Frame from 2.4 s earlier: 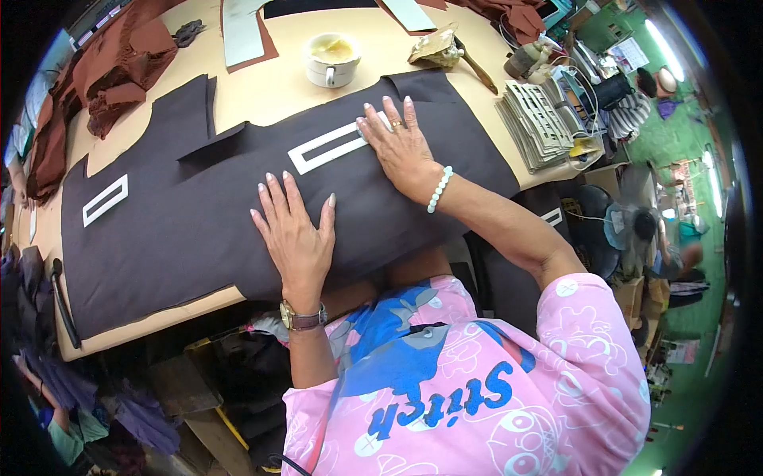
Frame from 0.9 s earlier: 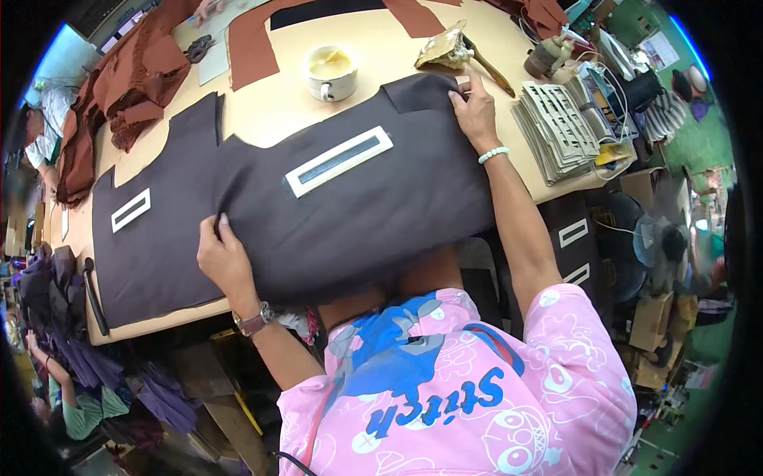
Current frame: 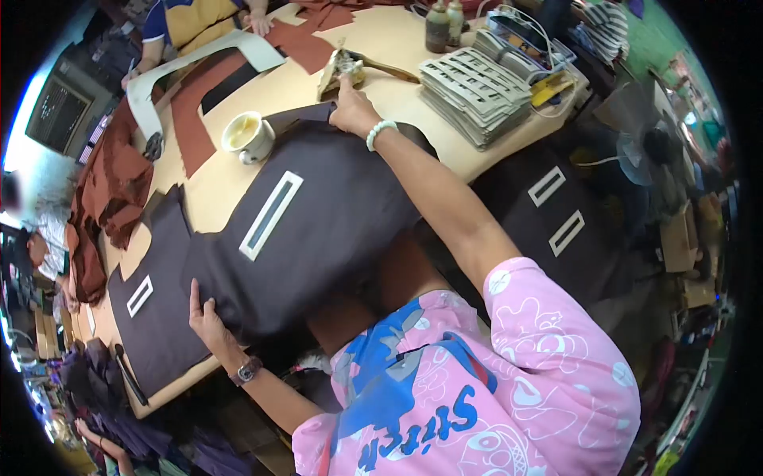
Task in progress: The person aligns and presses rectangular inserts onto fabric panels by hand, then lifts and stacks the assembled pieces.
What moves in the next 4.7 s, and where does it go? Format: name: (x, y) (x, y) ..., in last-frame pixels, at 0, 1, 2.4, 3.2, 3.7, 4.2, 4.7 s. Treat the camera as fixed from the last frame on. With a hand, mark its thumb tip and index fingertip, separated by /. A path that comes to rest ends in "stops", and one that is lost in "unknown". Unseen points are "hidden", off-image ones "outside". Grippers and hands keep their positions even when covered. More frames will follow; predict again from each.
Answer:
dark fabric panel with white rectangular insert: (300, 221) (606, 280) (581, 276) stops
left hand: (212, 299)/(196, 278) (546, 310)/(573, 282) (527, 337)/(532, 303) (527, 341)/(532, 305) (527, 336)/(526, 301) (495, 300)/(488, 257) (196, 296)/(179, 287)
right hand: (338, 116)/(350, 77) (666, 269)/(680, 252) (611, 206)/(620, 189) (609, 204)/(616, 187) (601, 196)/(611, 184) (526, 151)/(548, 127) (319, 209)/(311, 164)

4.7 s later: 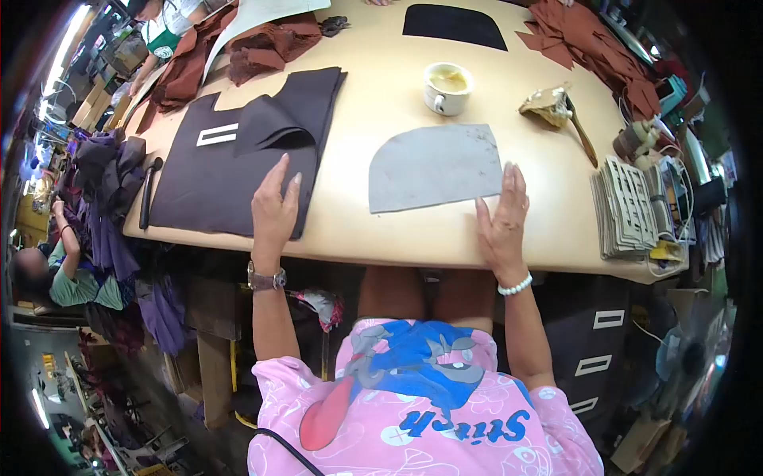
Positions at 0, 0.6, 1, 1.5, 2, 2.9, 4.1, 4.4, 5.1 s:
dark fabric panel with white rectangular insert: (236, 161) (237, 154) (243, 156) (270, 165) (394, 206) (434, 200) stops
left hand: (303, 179)/(289, 158) (265, 157)/(270, 155) (284, 154)/(288, 160) (342, 185)/(343, 178) (454, 232)/(452, 202) (409, 216)/(390, 179) (395, 201)/(376, 163) (395, 202)/(376, 173) (369, 182)/(355, 151)
right hand: (479, 201)/(507, 164) (465, 196)/(484, 158) (372, 167)/(377, 122) (379, 148)/(398, 94) (524, 163)/(535, 125) (439, 98)/(459, 76) (493, 188)/(471, 163) (483, 184)/(484, 158) (489, 182)/(480, 149)

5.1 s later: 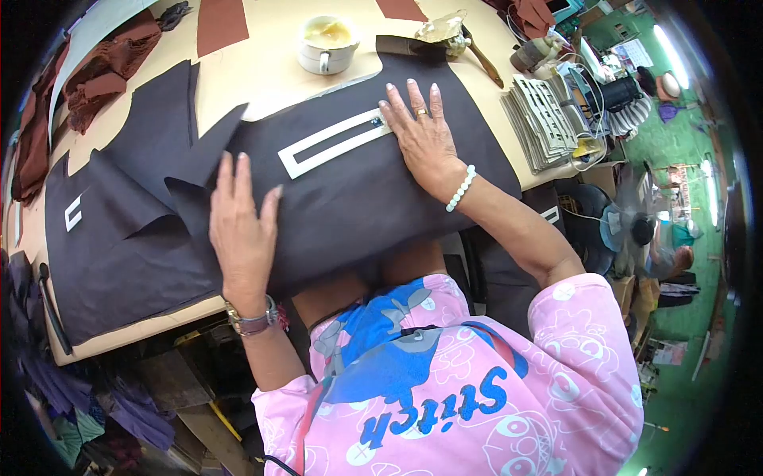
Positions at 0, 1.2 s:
left hand: (273, 188)/(241, 157) (212, 198)/(185, 176)
right hand: (404, 136)/(384, 102) (308, 184)/(281, 153)

